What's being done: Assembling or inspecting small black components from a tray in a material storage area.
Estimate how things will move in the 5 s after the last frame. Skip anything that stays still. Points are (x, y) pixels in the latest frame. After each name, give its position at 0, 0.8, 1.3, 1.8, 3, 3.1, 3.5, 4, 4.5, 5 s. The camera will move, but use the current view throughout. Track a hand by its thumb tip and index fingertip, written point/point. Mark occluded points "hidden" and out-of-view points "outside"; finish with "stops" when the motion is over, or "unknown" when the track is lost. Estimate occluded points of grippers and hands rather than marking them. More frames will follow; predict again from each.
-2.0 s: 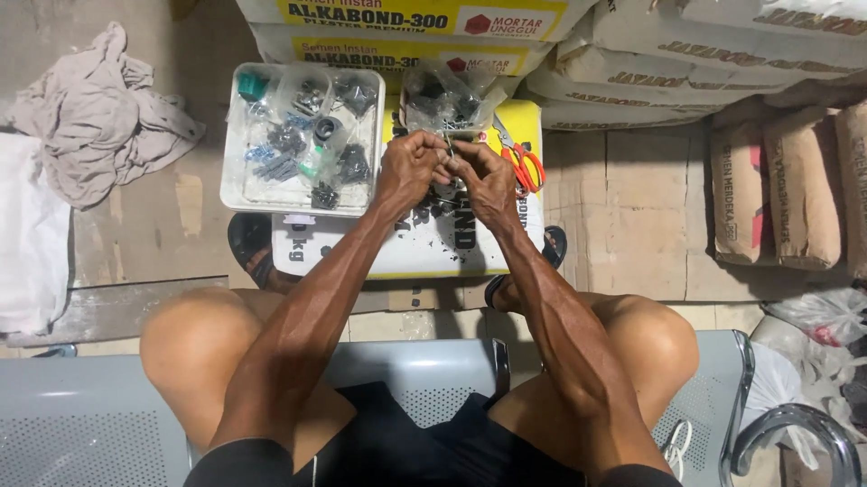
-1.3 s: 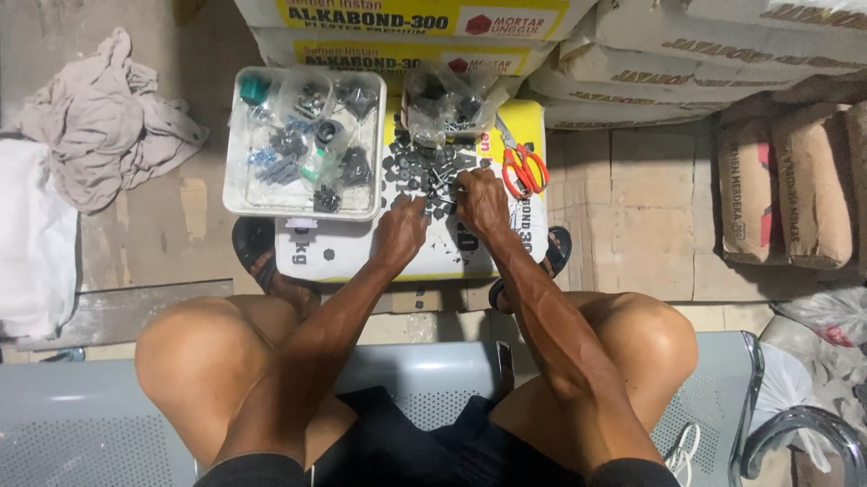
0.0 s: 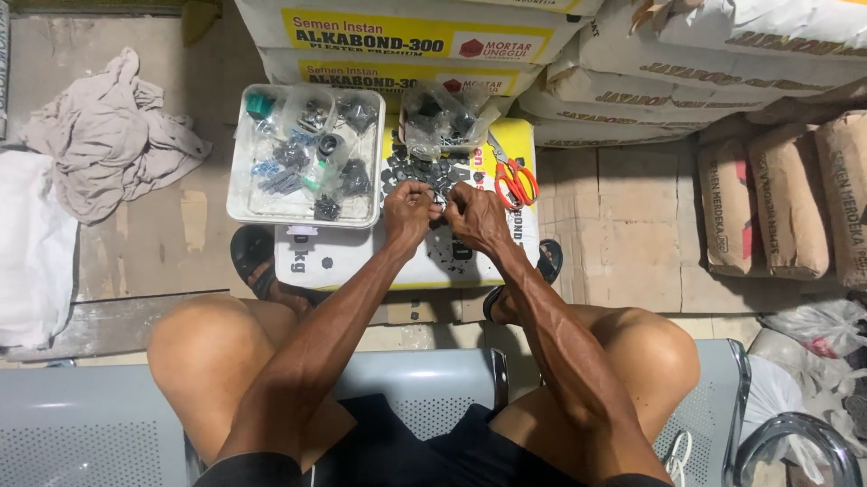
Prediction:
small metal screw: (442, 203) (449, 179) hidden hidden hidden hidden hidden hidden hidden hidden
black rubber washer: (433, 198) (445, 177) hidden hidden hidden hidden hidden hidden hidden hidden
left hand: (428, 195)/(429, 190) (438, 179)/(444, 176) (431, 231)/(431, 220) (428, 229)/(431, 231) (432, 197)/(428, 189) (432, 197)/(428, 189) (446, 199)/(452, 193) (423, 227)/(423, 222) (420, 230)/(420, 226) (424, 222)/(426, 216)
right hand: (451, 205)/(450, 206) (446, 188)/(446, 170) (467, 202)/(463, 189) (477, 220)/(473, 215) (452, 203)/(446, 195) (454, 201)/(448, 192) (454, 202)/(452, 175) (457, 202)/(464, 190) (498, 227)/(488, 220) (488, 218)/(487, 212)

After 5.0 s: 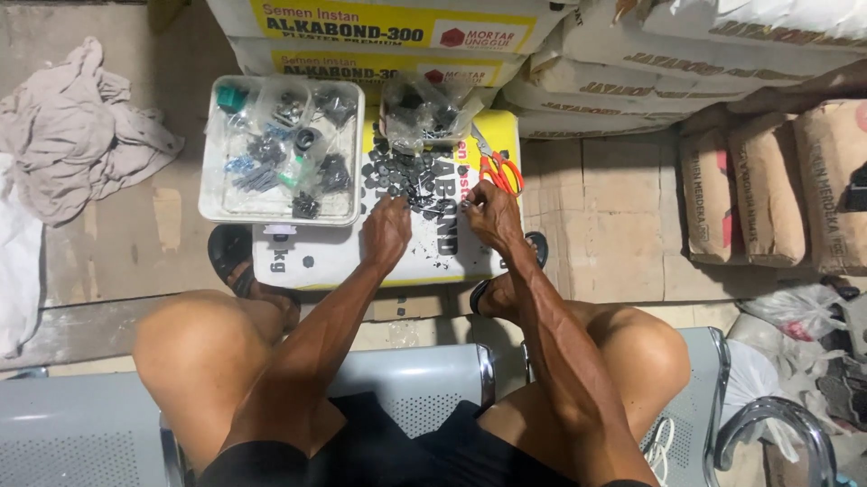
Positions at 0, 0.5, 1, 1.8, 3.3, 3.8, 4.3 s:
small metal screw: (465, 204) (479, 173) (482, 176) (446, 167) hidden hidden hidden
small metal screw: hidden hidden hidden hidden (450, 201) (448, 199) (433, 191)
left hand: (405, 217)/(407, 211) (417, 213)/(418, 215) (423, 161)/(421, 155) (436, 172)/(439, 166) (391, 224)/(396, 219) (418, 221)/(417, 217) (418, 176)/(415, 172)
right hand: (471, 211)/(470, 205) (483, 178)/(483, 167) (484, 182)/(482, 163) (443, 172)/(455, 160) (451, 194)/(454, 188) (451, 199)/(448, 189) (445, 192)/(440, 182)

